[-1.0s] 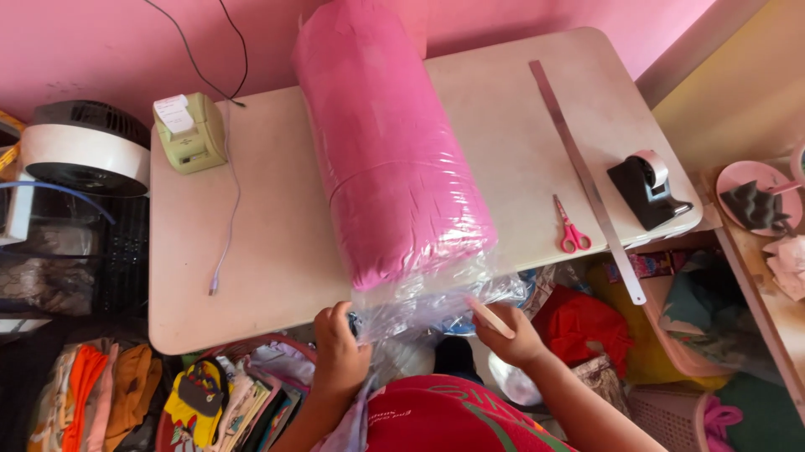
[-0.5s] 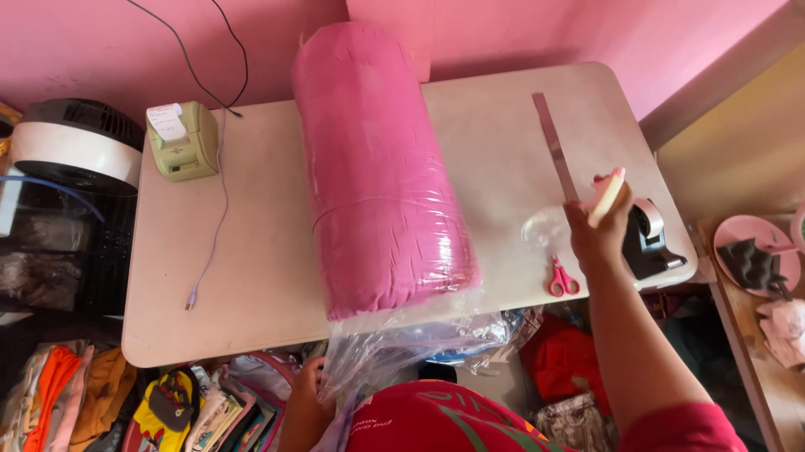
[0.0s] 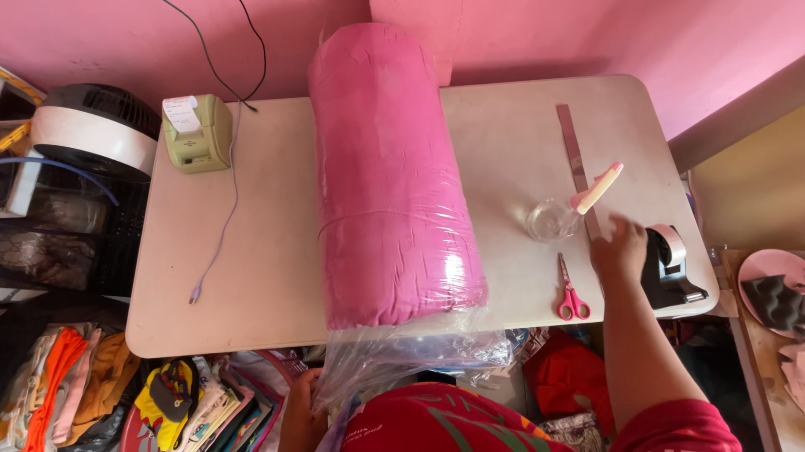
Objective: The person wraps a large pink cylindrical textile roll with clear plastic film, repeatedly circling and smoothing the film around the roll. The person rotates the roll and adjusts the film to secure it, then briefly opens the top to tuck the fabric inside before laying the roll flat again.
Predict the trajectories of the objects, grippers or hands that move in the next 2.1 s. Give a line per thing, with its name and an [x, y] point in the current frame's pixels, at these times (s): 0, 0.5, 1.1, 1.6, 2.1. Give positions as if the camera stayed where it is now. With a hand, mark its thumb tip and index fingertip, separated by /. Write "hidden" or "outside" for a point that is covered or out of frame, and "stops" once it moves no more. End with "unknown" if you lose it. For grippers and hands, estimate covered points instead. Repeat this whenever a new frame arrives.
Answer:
long metal ruler: [589, 213] [606, 227] [479, 247] [439, 215] [373, 380]
clear plastic film: [400, 345] [403, 350] [397, 344] [402, 355] [374, 370]
left hand: [333, 394]/[322, 372] [331, 398]/[323, 367] [325, 396]/[317, 366] [298, 387]/[298, 365] [254, 399]/[263, 375]
right hand: [596, 235]/[614, 217] [620, 311]/[626, 306] [516, 386]/[567, 349] [513, 345]/[531, 324] [492, 400]/[451, 386]

